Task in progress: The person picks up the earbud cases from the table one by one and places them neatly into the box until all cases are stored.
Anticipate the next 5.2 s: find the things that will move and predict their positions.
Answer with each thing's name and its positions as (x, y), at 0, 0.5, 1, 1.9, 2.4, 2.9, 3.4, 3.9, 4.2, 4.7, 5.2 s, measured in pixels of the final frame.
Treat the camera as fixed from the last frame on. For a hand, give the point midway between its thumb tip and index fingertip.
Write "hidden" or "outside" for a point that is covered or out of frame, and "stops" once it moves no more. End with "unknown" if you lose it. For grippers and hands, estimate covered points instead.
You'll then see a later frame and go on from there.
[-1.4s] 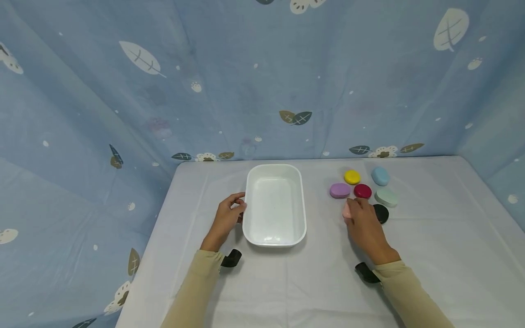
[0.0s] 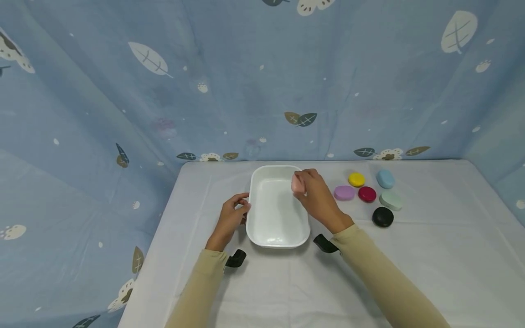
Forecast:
pink earbud case: (297, 185) (279, 183) (269, 184) (264, 189) stops
purple oval earbud case: (345, 192) (345, 192) (345, 192) (345, 192) (345, 192) (345, 192) (345, 192) (344, 193) (341, 195) (338, 196) (331, 187)
right hand: (294, 185) (276, 181) (265, 183) (277, 177) (315, 179) (343, 189) (351, 195) (347, 196) (343, 197) (339, 198) (332, 190)

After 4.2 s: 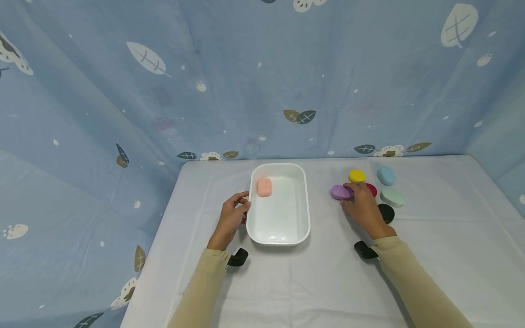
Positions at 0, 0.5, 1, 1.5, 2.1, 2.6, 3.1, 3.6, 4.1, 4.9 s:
purple oval earbud case: (340, 192) (338, 194) (330, 185) (315, 177) (294, 174) (286, 172) (282, 172) (280, 174) (283, 182) (283, 182)
right hand: (344, 195) (340, 195) (332, 188) (316, 178) (295, 175) (286, 173) (282, 174) (280, 175) (288, 173) (335, 184)

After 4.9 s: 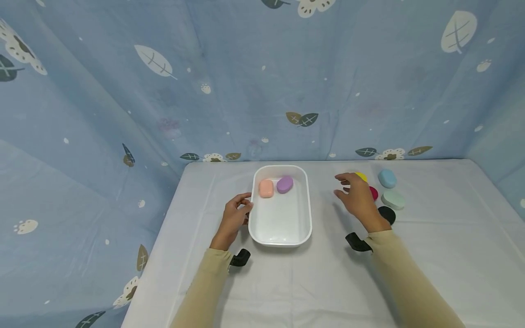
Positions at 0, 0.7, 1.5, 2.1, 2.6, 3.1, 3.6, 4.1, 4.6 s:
round red earbud case: (372, 193) (372, 193) (368, 193) (357, 194) (358, 194) (355, 195) (343, 201) (339, 201) (324, 187)
right hand: (337, 186) (369, 196) (371, 197) (357, 197) (357, 196) (354, 198) (342, 203) (338, 203) (321, 190)

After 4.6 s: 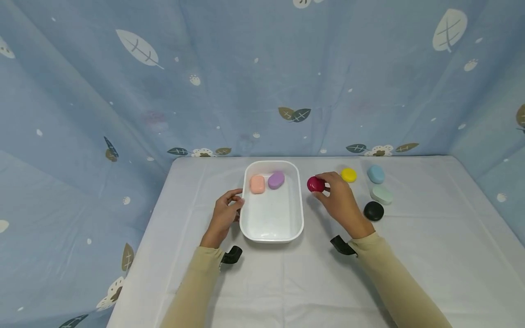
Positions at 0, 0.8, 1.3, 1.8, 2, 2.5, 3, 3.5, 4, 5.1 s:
round red earbud case: (316, 184) (272, 187) (263, 189) (261, 199) (259, 205) stops
black earbud case: (373, 210) (373, 210) (373, 210) (373, 210) (373, 210) (373, 210) (373, 210) (373, 210) (373, 211) (328, 192)
right hand: (314, 187) (269, 190) (261, 192) (258, 191) (267, 188) (315, 184) (353, 196) (369, 206) (371, 212) (326, 194)

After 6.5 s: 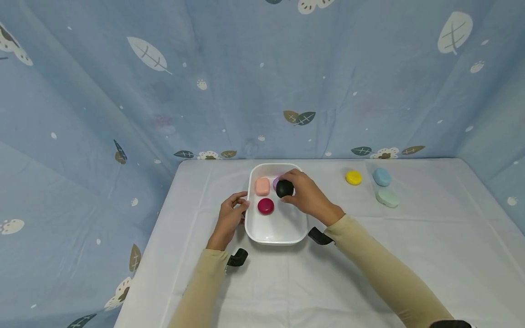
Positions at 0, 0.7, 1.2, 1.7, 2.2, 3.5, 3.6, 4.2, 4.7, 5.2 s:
black earbud case: (285, 189) (282, 192) (273, 198) stops
round yellow earbud case: (354, 178) (354, 178) (354, 178) (354, 178) (354, 178) (352, 178) (352, 177) (342, 176) (328, 175) (315, 177)
right hand: (279, 191) (277, 196) (285, 191) (325, 180) (352, 177) (352, 179) (351, 179) (341, 177) (326, 175) (312, 178)

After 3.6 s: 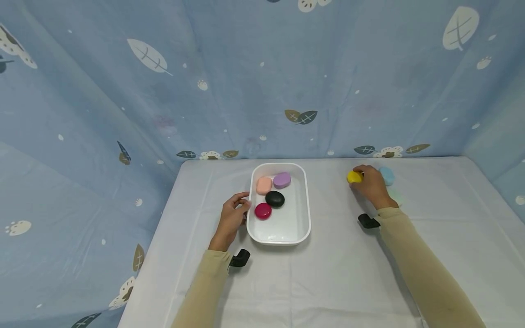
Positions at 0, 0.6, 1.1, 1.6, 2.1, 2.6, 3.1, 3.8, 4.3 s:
round yellow earbud case: (354, 177) (345, 175) (330, 174) (317, 177) (304, 182) (294, 190) (287, 199) (277, 214) (271, 225)
right hand: (354, 178) (343, 176) (329, 175) (314, 178) (300, 184) (289, 193) (281, 202) (272, 219) (269, 223)

